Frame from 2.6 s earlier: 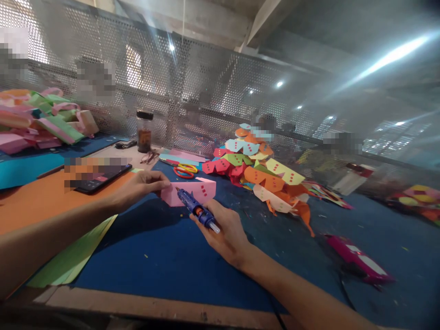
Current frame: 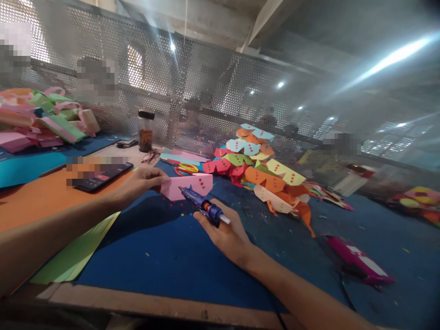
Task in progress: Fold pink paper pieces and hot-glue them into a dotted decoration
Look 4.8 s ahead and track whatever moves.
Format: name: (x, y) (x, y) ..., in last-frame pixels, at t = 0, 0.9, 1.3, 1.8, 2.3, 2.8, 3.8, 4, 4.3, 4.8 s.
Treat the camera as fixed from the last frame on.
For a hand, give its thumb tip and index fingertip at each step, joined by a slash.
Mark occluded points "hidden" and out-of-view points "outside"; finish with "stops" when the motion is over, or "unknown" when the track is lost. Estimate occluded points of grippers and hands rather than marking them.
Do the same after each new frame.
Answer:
pink dotted paper piece: (187, 187) (180, 173) (180, 173) (180, 174) (185, 181) (190, 188) stops
blue hot glue gun: (204, 206) (204, 204) (203, 205) (208, 204) (214, 201) (211, 202) (207, 205) stops
left hand: (172, 179)/(168, 185) (166, 171)/(162, 175) (166, 170)/(161, 175) (165, 171)/(161, 175) (170, 177)/(167, 182) (174, 184)/(172, 189) stops
right hand: (197, 212)/(203, 217) (198, 215)/(198, 211) (197, 215)/(199, 212) (199, 214)/(197, 210) (201, 209)/(199, 207) (199, 210)/(198, 210) (199, 211)/(203, 214) (200, 211)/(204, 215) (199, 211)/(204, 215) (198, 212)/(205, 218)

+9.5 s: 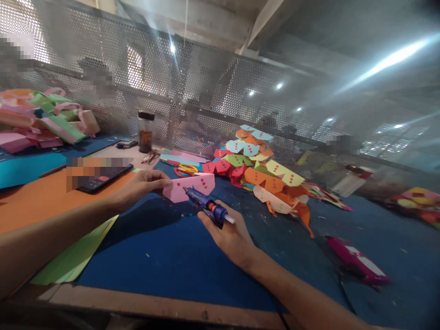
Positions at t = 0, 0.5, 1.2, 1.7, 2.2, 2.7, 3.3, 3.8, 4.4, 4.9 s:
pink dotted paper piece: (189, 187) (183, 176) (182, 174) (182, 174) (181, 174) (186, 180) (188, 182) (188, 184) stops
blue hot glue gun: (209, 207) (206, 205) (197, 201) (195, 200) (205, 201) (206, 206) (204, 208) (201, 212) (198, 217) (198, 217)
left hand: (173, 182)/(170, 187) (167, 175)/(165, 179) (167, 173)/(163, 177) (167, 172)/(164, 178) (167, 173)/(164, 178) (170, 177)/(168, 183) (171, 179)/(169, 185) stops
right hand: (201, 212)/(206, 215) (196, 216)/(196, 214) (189, 213)/(189, 206) (189, 212)/(189, 206) (195, 212)/(195, 211) (198, 212)/(206, 220) (199, 213)/(207, 219) (208, 218)/(206, 217) stops

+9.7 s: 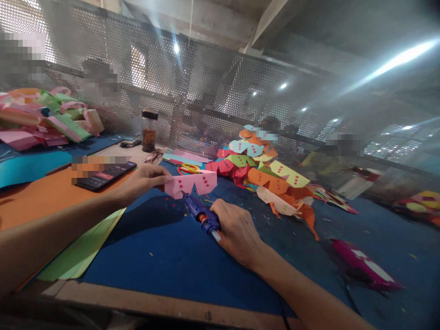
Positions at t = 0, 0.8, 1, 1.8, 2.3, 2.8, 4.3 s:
pink dotted paper piece: (191, 183) (191, 183) (191, 183) (183, 168) (180, 166) stops
blue hot glue gun: (202, 215) (202, 215) (202, 215) (219, 197) (216, 196) (203, 194) (209, 196)
left hand: (174, 178)/(172, 184) (174, 178)/(172, 184) (175, 178)/(172, 183) (168, 168)/(164, 174) (166, 165)/(162, 170) stops
right hand: (212, 218)/(212, 220) (211, 217)/(213, 220) (212, 216)/(213, 221) (210, 203)/(213, 205) (207, 204)/(206, 204) (198, 202)/(199, 203) (199, 205)/(198, 206)

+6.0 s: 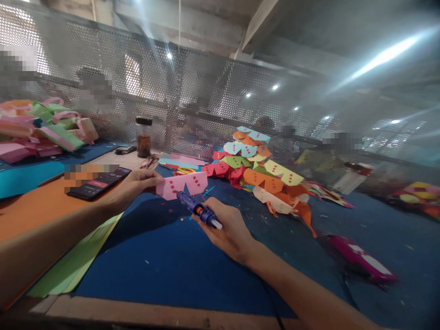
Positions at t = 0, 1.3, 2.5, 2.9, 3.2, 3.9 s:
blue hot glue gun: (199, 209) (195, 218) stops

